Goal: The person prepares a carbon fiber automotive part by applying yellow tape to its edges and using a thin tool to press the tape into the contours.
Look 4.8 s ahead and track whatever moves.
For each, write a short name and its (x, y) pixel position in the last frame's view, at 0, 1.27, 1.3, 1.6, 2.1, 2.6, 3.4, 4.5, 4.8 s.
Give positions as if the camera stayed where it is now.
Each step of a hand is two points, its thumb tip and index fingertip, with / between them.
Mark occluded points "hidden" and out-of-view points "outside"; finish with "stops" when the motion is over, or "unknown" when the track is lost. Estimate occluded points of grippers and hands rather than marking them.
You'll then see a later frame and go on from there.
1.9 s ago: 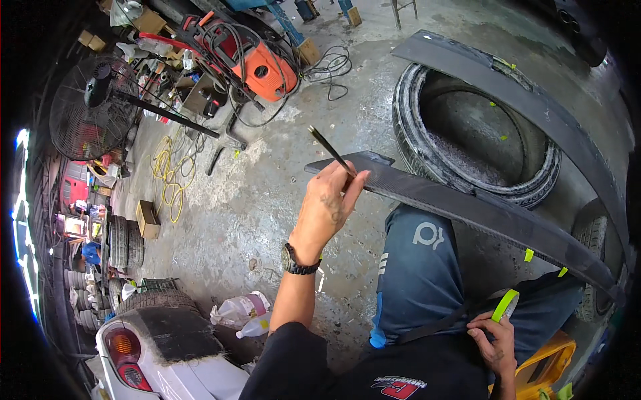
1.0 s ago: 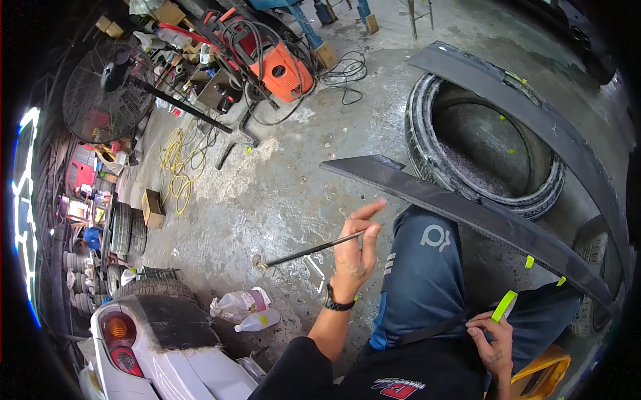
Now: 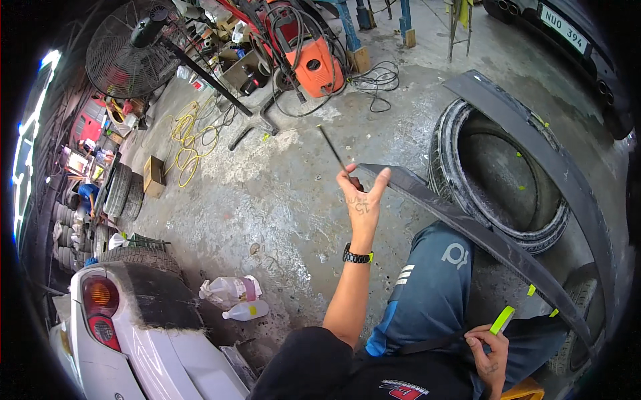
thin dark metal tool with gold end: (335, 155) (384, 215) (392, 221) (352, 181) (325, 219) (460, 278) (482, 305) (346, 160) (353, 155)
roll of neon yellow tape: (503, 321) (501, 317) (501, 317) (498, 314) (499, 320) (498, 327) (494, 337) (477, 314) (475, 315)
left hand: (380, 170)/(350, 168) (356, 200)/(374, 177) (362, 204)/(383, 183) (338, 188)/(354, 172) (341, 231)/(355, 227) (456, 294)/(458, 296) (484, 318)/(483, 321) (389, 185)/(390, 179) (394, 188)/(393, 181)
right hand: (471, 339)/(470, 337) (477, 330)/(476, 329) (477, 329)/(476, 329) (476, 327)/(475, 327) (470, 335)/(472, 330) (475, 349)/(467, 345) (471, 359)/(464, 361) (437, 343)/(456, 328) (436, 343)/(454, 332)

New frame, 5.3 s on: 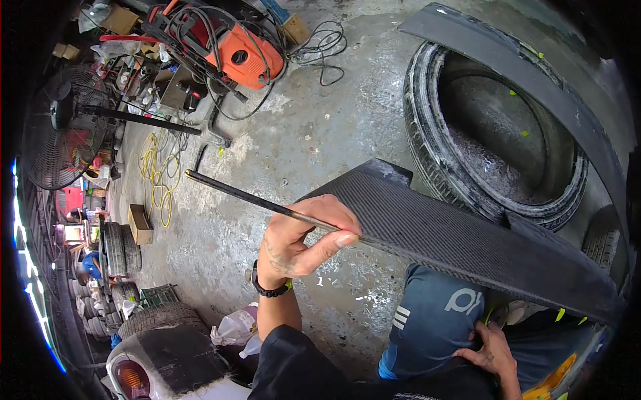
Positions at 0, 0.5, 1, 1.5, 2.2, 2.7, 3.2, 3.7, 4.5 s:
thin dark metal tool with gold end: (276, 208) (289, 185) (316, 158) (355, 149) (419, 152) (460, 173) (339, 304) (289, 293) (283, 330)
roll of neon yellow tape: (494, 318) (492, 318) (493, 317) (491, 315) (490, 316) (490, 315) (491, 317) (492, 317) (507, 325)
left hand: (356, 239)/(349, 230) (360, 232)/(353, 224) (361, 216)/(361, 214) (377, 210)/(373, 210) (405, 218)/(391, 216) (395, 228)/(404, 222) (352, 269)/(383, 256) (348, 260)/(353, 247) (308, 316)/(332, 291)
right hand: (451, 358)/(473, 339) (451, 358)/(474, 340) (451, 358)/(473, 338) (451, 358)/(473, 338) (451, 358)/(474, 338) (450, 357)/(474, 337) (449, 356)/(473, 336) (448, 356)/(473, 336) (467, 356)/(480, 340)

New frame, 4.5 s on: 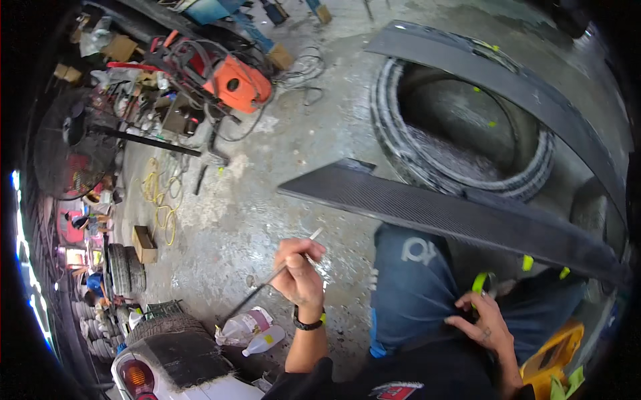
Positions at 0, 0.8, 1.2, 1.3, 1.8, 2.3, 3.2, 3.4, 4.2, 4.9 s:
thin dark metal tool with gold end: (270, 278) (464, 331) (455, 330) (451, 330) (462, 337) (502, 324) (502, 332) (491, 353) (496, 342) (498, 310)
roll of neon yellow tape: (484, 289) (483, 318) (485, 317) (483, 316) (487, 321) (493, 320) (504, 328) (505, 329) (494, 342) (508, 329)
left hand: (288, 263)/(307, 248) (470, 332)/(475, 320) (470, 330)/(473, 323) (465, 329)/(470, 323) (467, 326)/(478, 313) (475, 331)/(485, 321) (486, 344)/(490, 332) (483, 347)/(492, 334) (479, 358)/(476, 352) (489, 342)/(494, 328)
right hand: (449, 322)/(461, 307) (468, 358)/(467, 360) (467, 357)/(470, 356) (467, 357)/(469, 355) (468, 359)/(472, 356) (480, 342)/(489, 326) (494, 345)/(500, 345) (493, 351)/(497, 349) (485, 356)/(487, 354) (497, 344)/(500, 341)

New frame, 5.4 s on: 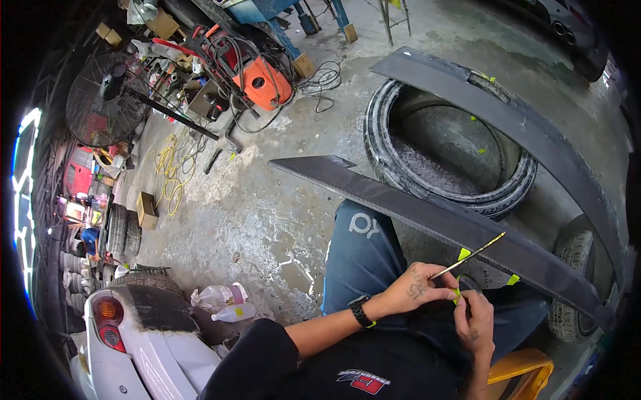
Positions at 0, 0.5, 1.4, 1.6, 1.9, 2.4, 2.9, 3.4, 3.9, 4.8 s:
thin dark metal tool with gold end: (465, 258) (444, 264) (430, 310) (428, 312) (427, 312) (375, 265) (263, 205) (271, 180) (260, 190) (268, 167)
roll of neon yellow tape: (468, 292) (452, 295) (437, 337) (436, 339) (435, 341) (464, 341) (472, 265) (358, 141) (343, 159) (328, 158)
small piece of neon yellow tape: hidden hidden hidden hidden hidden (405, 315) (325, 229) (305, 180) (298, 187) (310, 173)
left hand: (454, 296)/(455, 287) (439, 300)/(439, 289) (413, 344)/(411, 340) (413, 346)/(412, 342) (417, 344)/(418, 341) (397, 315)/(399, 310) (322, 233)/(320, 230) (308, 183)/(303, 180) (299, 189)/(284, 187) (303, 181)/(291, 176)
right hand: (461, 300)/(462, 298) (444, 304)/(449, 302) (420, 352)/(429, 352) (420, 356)/(429, 354) (423, 353)/(427, 353) (471, 359)/(457, 356) (421, 270)/(418, 278) (327, 165)/(332, 158) (325, 178)/(321, 167) (314, 170)/(323, 170)

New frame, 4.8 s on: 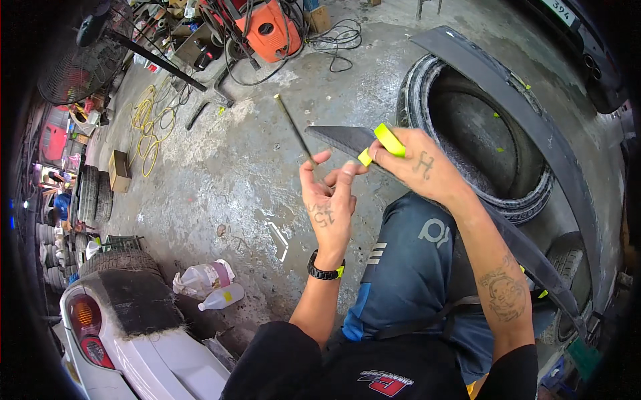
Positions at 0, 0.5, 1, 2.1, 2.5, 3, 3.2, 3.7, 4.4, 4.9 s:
thin dark metal tool with gold end: (299, 138) (310, 145) (310, 144) (317, 139) (318, 137) (310, 118) (362, 117) (333, 114) (348, 166) (361, 200)
roll of neon yellow tape: (391, 141) (393, 143) (391, 142) (393, 141) (392, 140) (414, 142) (391, 224) (396, 272) (458, 315) (452, 314)
left hand: (351, 165)/(329, 155) (355, 162)/(364, 168) (359, 162)/(364, 165) (366, 161)/(363, 166) (359, 158)/(362, 166) (336, 148)/(344, 146) (359, 148)/(365, 148) (360, 157)/(357, 143) (351, 168)/(350, 162) (345, 172)/(348, 168)
right hand: (372, 154)/(378, 154) (377, 154)/(394, 158) (379, 153)/(388, 157) (378, 150)/(393, 155) (377, 148)/(393, 154) (395, 158)/(408, 152) (380, 251)/(377, 217) (381, 305)/(379, 267) (430, 342)/(445, 307) (426, 340)/(439, 310)

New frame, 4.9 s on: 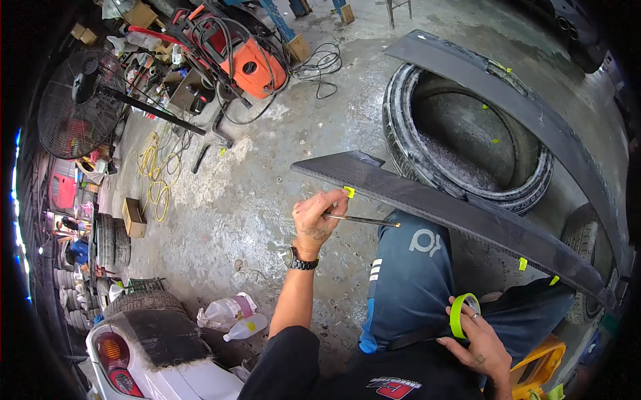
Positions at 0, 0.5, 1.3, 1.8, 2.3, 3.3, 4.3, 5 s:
thin dark metal tool with gold end: (361, 220) (250, 249) (443, 226) (454, 212) (361, 122) (285, 164) (515, 236) (518, 227)
roll of neon yellow tape: (465, 316) (475, 307) (590, 309) (589, 308) (571, 305) (568, 321) (521, 280) (521, 280)
long carbon fiber spoiler: (477, 219) (477, 219) (541, 245) (508, 219) (511, 221) (533, 254) (525, 246) (525, 249)
small piece of neon yellow tape: (349, 192) (349, 192) (438, 235) (339, 157) hidden hidden hidden hidden
left hand: (343, 196)/(344, 193) (278, 232)/(301, 215) (444, 228)/(456, 210) (445, 215)/(459, 200) (364, 150)/(367, 138) (321, 161)/(323, 157) (535, 253)/(534, 250) (534, 254)/(531, 252)
right hand: (441, 345)/(452, 314) (458, 328)/(460, 302) (605, 302)/(599, 303) (599, 290)/(596, 293) (586, 291)/(581, 298) (577, 310)/(567, 313) (514, 283)/(514, 269) (516, 280)/(511, 269)

